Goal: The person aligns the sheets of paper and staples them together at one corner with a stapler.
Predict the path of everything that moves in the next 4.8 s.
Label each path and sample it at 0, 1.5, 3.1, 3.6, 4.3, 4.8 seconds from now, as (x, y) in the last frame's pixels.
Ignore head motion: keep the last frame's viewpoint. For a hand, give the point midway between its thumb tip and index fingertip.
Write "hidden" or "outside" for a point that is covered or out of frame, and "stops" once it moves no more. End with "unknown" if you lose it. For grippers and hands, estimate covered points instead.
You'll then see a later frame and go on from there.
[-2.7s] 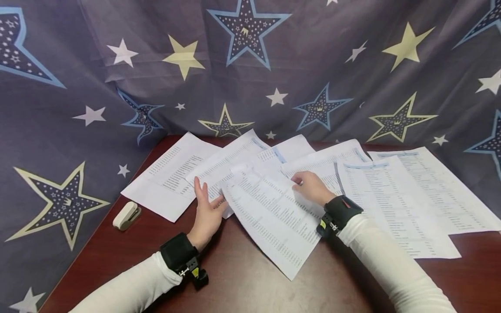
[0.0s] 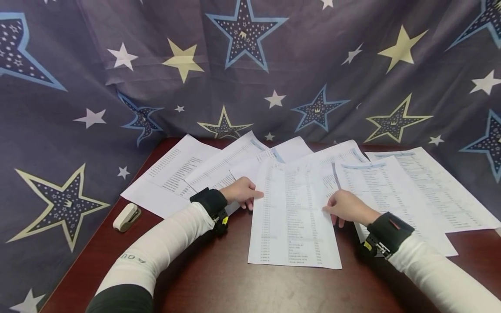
printed sheet with blue header: (387, 202) (387, 202) (387, 202) (383, 201) (376, 199) (357, 187)
left hand: (251, 198) (247, 174) (319, 182) (334, 193) (339, 196) (318, 183)
right hand: (316, 213) (348, 189) unknown

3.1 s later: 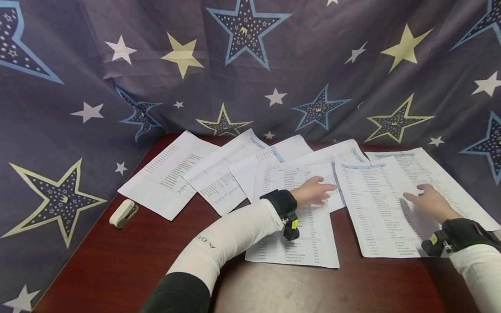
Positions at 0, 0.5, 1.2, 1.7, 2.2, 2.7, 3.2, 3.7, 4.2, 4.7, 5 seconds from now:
printed sheet with blue header: (387, 203) (383, 202) (376, 201) (357, 188) (328, 188) (311, 187) (294, 196) (291, 203) (292, 208) (290, 211) (290, 212)
left hand: (319, 182) (334, 193) (339, 197) (318, 183) (287, 182) (267, 184) (251, 194) (247, 201) (248, 205) (245, 208) (244, 209)

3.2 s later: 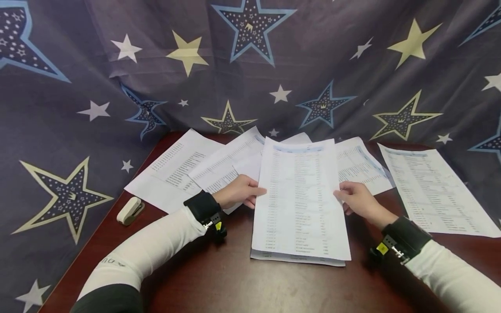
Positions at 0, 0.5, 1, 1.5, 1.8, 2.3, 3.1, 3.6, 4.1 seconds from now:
printed sheet with blue header: (300, 194) (297, 201) (297, 206) (295, 209) stops
left hand: (256, 192) (252, 199) (253, 203) (250, 206) (249, 207) (248, 208) (238, 197) (221, 187) (199, 177)
right hand: (324, 192) (320, 198) (319, 201) (319, 206) (320, 208) (320, 208) (326, 196) (311, 185) (294, 186)

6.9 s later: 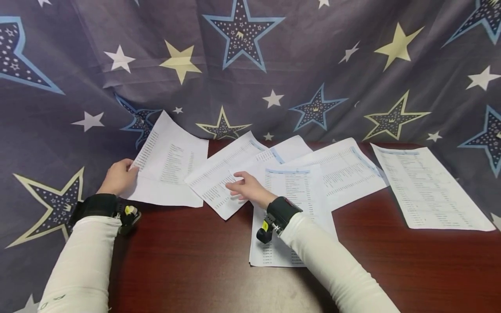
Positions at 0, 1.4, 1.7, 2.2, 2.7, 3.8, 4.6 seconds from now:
printed sheet with short table: (169, 163) (145, 134) (150, 128) (188, 161) (203, 158) (259, 155) (291, 186)
left hand: (128, 165) (96, 145) (107, 143) (147, 164) (166, 167) (220, 158) (245, 185)
right hand: (222, 179) (205, 173) (205, 173) (207, 172) (220, 169) (281, 154) (310, 188)

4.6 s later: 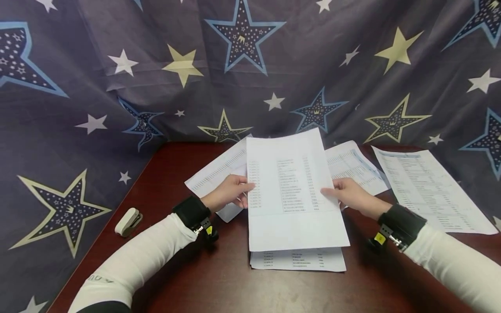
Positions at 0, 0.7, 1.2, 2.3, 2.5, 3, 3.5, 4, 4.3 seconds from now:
printed sheet with short table: (291, 188) (296, 210) (295, 215) stops
left hand: (246, 187) (249, 206) (249, 210) (247, 209) (247, 210) (244, 205) (218, 173) (202, 164) (202, 165)
right hand: (311, 190) (314, 216) (316, 220) (318, 223) (318, 223) (319, 213) (314, 196) (306, 188) (302, 181)

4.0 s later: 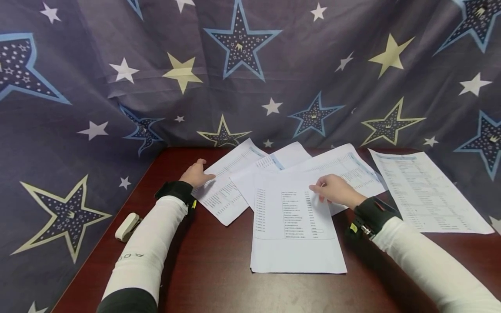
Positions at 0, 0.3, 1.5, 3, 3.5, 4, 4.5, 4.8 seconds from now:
printed sheet with blue header: (229, 179) (230, 178) (215, 174) (204, 168) (218, 168) (235, 167) (258, 163) (272, 168)
left hand: (201, 168) (201, 169) (178, 175) (168, 181) (184, 182) (199, 167) (219, 163) (229, 170)
right hand: (304, 190) (301, 184) (265, 167) (222, 172) (235, 171) (253, 169) (276, 164) (289, 167)

